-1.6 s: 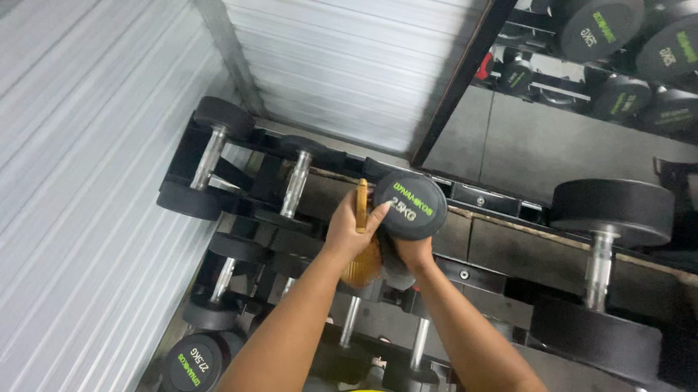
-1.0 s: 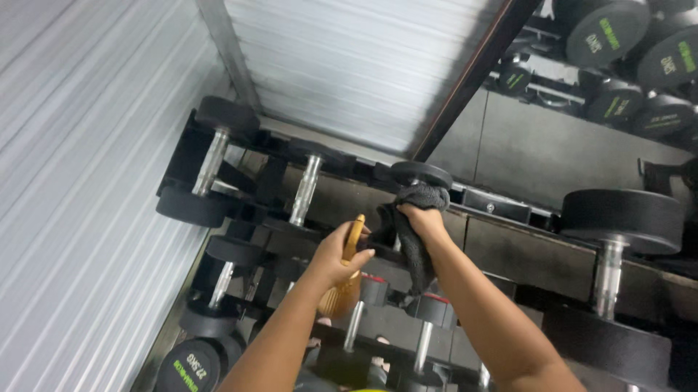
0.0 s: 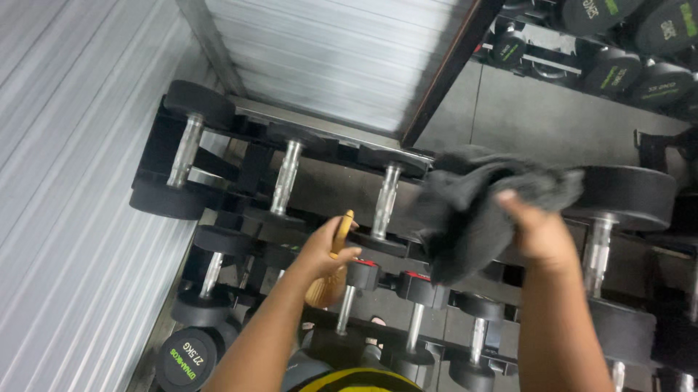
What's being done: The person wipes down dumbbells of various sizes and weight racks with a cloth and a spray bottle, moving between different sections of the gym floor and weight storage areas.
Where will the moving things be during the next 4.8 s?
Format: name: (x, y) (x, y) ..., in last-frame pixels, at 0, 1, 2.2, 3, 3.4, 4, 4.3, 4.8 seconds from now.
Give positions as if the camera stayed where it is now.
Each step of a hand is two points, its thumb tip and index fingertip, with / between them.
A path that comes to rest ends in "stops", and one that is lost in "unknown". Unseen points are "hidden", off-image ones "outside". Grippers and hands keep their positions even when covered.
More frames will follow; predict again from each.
amber spray bottle: (329, 272) (291, 264) (297, 245) (309, 251) (333, 259) stops
dark gray cloth: (480, 209) (376, 226) (341, 207) (376, 223) (409, 231) (416, 228) (420, 216) (405, 224)
left hand: (358, 253)/(352, 225) (308, 238)/(302, 208) (308, 224)/(310, 202) (331, 235)/(337, 209) (358, 247)/(364, 229) (360, 248)/(374, 218) (362, 248)/(373, 230) (359, 245)/(367, 227)
right hand: (506, 199)/(492, 184) (324, 224)/(318, 206) (345, 234)/(351, 197) (370, 209)/(350, 208) (420, 224)/(398, 213) (401, 220)/(394, 216) (424, 200)/(412, 199) (425, 208)/(410, 209)

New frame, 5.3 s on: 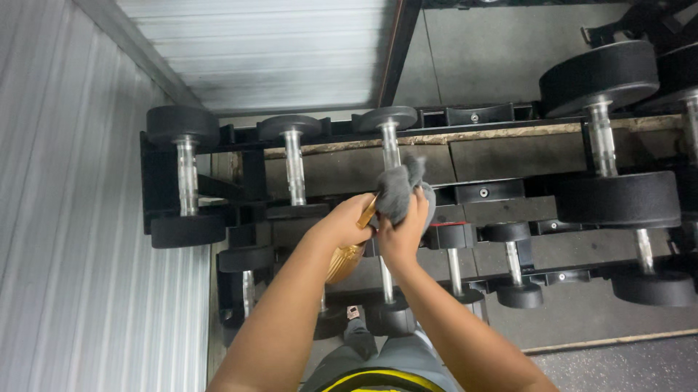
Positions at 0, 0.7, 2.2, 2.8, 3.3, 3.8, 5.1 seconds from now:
amber spray bottle: (350, 250) (350, 256) (363, 239) (353, 238) (350, 223) (353, 214) (348, 214)
dark gray cloth: (404, 191) (422, 204) (437, 120) (404, 160) (390, 152) (439, 155) (405, 155)
left hand: (372, 232)/(382, 203) (375, 242)/(384, 217) (386, 222)/(390, 196) (390, 230)/(398, 221) (395, 225)/(405, 208) (395, 224)/(413, 197) (393, 220)/(398, 195)
right hand: (392, 213)/(408, 190) (430, 188)/(435, 179) (436, 140)/(446, 114) (361, 159)/(373, 146) (389, 156)/(380, 144) (439, 162)/(437, 155) (404, 134)/(403, 146)

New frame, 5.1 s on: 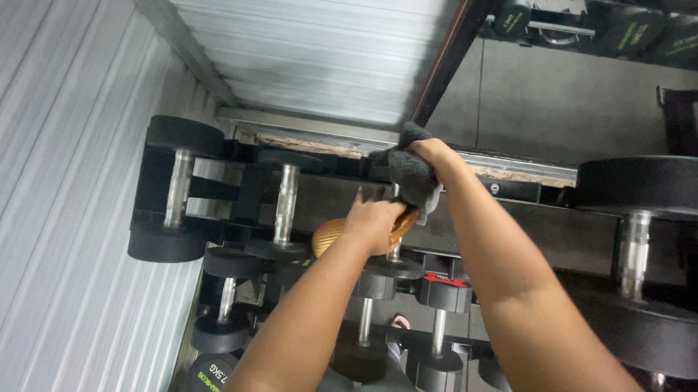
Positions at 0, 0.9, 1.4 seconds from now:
dark gray cloth: (411, 171) (404, 154) (399, 186)
right hand: (409, 150)/(409, 161) (395, 174)/(406, 144) (379, 165)/(388, 174)

